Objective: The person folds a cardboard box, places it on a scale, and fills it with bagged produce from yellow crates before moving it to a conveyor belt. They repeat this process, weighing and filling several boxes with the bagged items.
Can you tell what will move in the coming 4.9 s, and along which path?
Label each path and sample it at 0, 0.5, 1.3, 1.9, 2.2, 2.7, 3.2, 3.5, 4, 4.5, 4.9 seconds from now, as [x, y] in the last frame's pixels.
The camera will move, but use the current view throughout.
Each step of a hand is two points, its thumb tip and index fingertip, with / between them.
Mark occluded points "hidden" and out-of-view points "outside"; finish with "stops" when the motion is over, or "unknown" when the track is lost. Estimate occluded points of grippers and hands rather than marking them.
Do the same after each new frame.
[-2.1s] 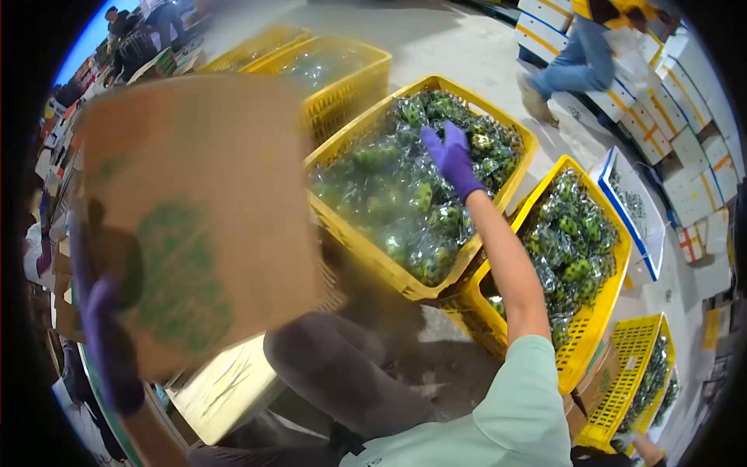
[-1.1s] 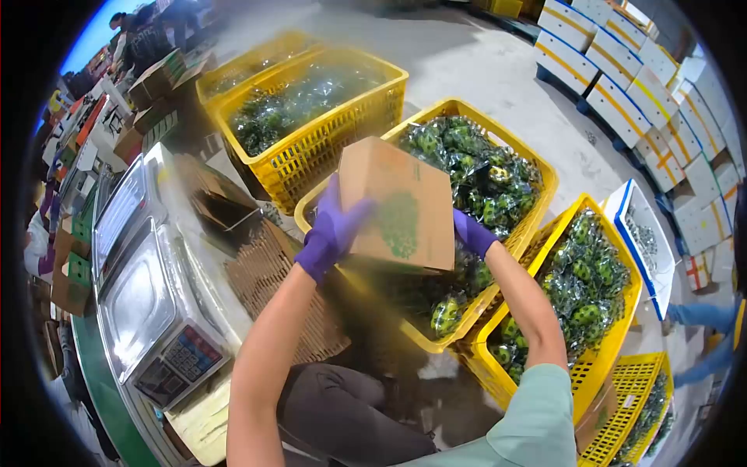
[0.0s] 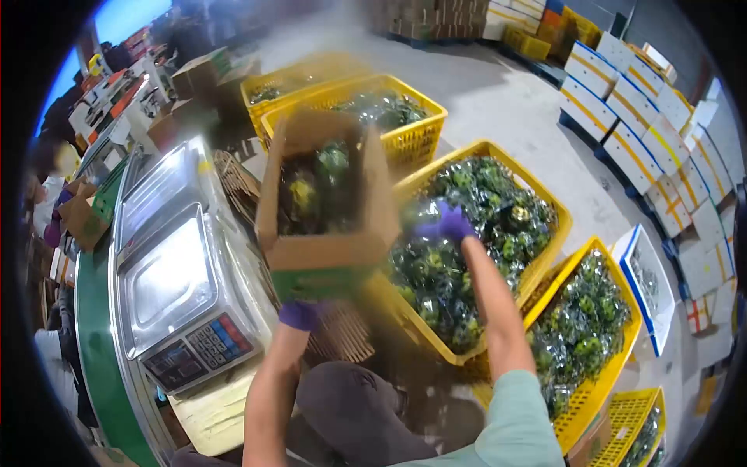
cardboard box with green print: [327, 204] [344, 218] [283, 231] [92, 276] [102, 301] [126, 330] [132, 333] [132, 333] [132, 333] [135, 325] [149, 319]
bagged green produce: [327, 175] [339, 206] hidden hidden hidden hidden hidden hidden hidden hidden hidden
bagged green produce: hidden [445, 229] [104, 309] [61, 263] [88, 290] [132, 329] [222, 328] [455, 279] [472, 230] hidden hidden
left hand: [305, 266]/[320, 251] [270, 266]/[300, 256] [232, 303]/[266, 266] [110, 340]/[116, 319] [111, 368]/[116, 354] [134, 390]/[140, 379] [125, 392]/[130, 385] [101, 373]/[103, 363] [105, 367]/[107, 357] [106, 282]/[107, 263] [102, 284]/[121, 276]
right hand: [419, 226]/[441, 195] [440, 240]/[445, 220] [125, 330]/[132, 201] [94, 278]/[83, 267] [128, 337]/[112, 324] [123, 335]/[108, 326] [240, 377]/[229, 342] [492, 292]/[495, 280] [495, 254]/[520, 233] [167, 377]/[129, 308] [203, 368]/[158, 327]

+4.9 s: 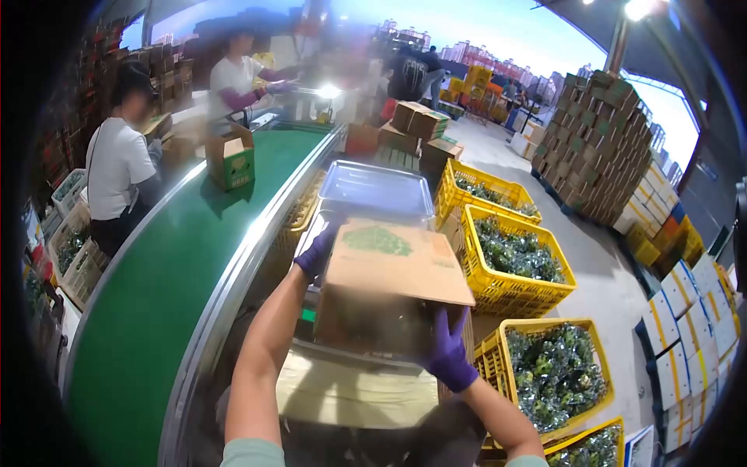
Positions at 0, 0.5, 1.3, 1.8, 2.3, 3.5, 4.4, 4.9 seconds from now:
cardboard box with green print: [391, 286] [365, 388] [347, 391] [347, 391] [351, 398] [348, 405] [339, 406] [339, 403]
left hand: [341, 215]/[353, 226] [303, 336]/[318, 339] [316, 399]/[314, 386] [317, 406]/[319, 400] [327, 421]/[330, 414] [346, 409]/[346, 371] [318, 365]/[331, 351] [317, 367]/[328, 352]
right hand: [406, 352]/[435, 304] [413, 442]/[439, 361] [361, 390]/[357, 370] [370, 374]/[374, 370] [386, 385]/[387, 372] [380, 433]/[388, 412] [377, 397]/[383, 388] [363, 394]/[359, 386]

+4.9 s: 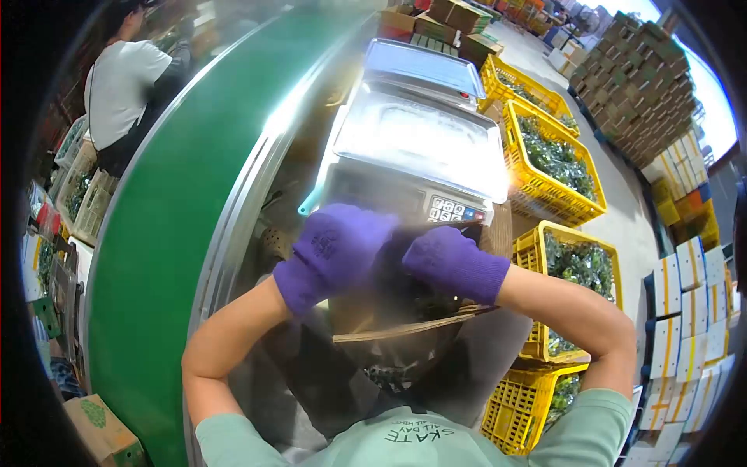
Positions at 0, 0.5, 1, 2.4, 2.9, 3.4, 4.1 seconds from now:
cardboard box with green print: [403, 286] [400, 285] [389, 279] [231, 180] [265, 45] stops
cardboard box with green print: hidden hidden hidden hidden hidden [529, 234] [556, 250]
left hand: [379, 241]/[394, 221] [379, 279]/[396, 240] [374, 309]/[399, 269] [108, 144]/[105, 97] [297, 180]/[240, 82] [493, 233]/[525, 178] [497, 308]/[492, 274]
right hand: [422, 276]/[418, 267] [464, 319]/[460, 285] [441, 283]/[450, 224] [233, 214]/[225, 200] [448, 123]/[451, 100] [529, 259]/[531, 267] [572, 281]/[583, 257]

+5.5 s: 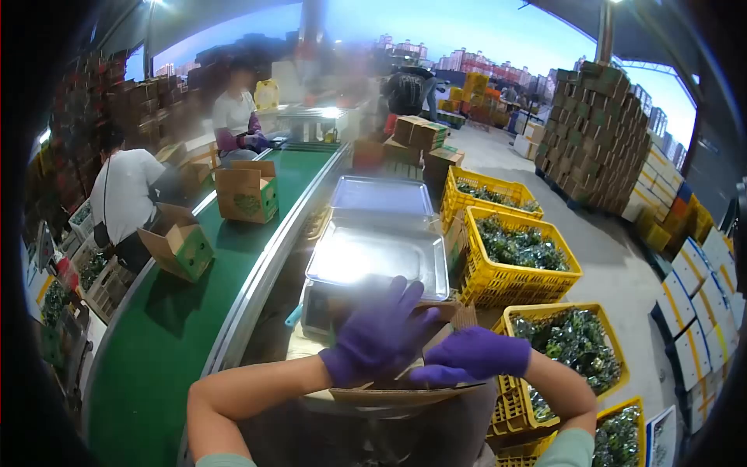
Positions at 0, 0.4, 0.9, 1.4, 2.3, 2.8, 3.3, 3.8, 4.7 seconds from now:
cardboard box with green print: [397, 356] [405, 356] [438, 370] [458, 275] [521, 305] [543, 319] [516, 309] [516, 310] [514, 275]
bagged green produce: hidden hidden hidden hidden [555, 362] [588, 306] [518, 297] hidden hidden
bagged green produce: hidden hidden hidden hidden hidden hidden [540, 390] [566, 367] [525, 267]
left hand: [414, 352]/[440, 307] [417, 355]/[418, 303] [402, 397]/[434, 324] [418, 274]/[405, 257] [498, 297]/[501, 298] [511, 305]/[521, 310] [478, 297]/[493, 299] [476, 298]/[490, 301] [452, 293]/[477, 290]
right hand: [422, 383]/[443, 372] [433, 369]/[433, 362] [437, 363]/[460, 312] [537, 353]/[552, 350] [563, 357]/[561, 360] [585, 319]/[582, 318] [541, 381]/[545, 381] [577, 358]/[576, 368] [569, 227]/[565, 238]

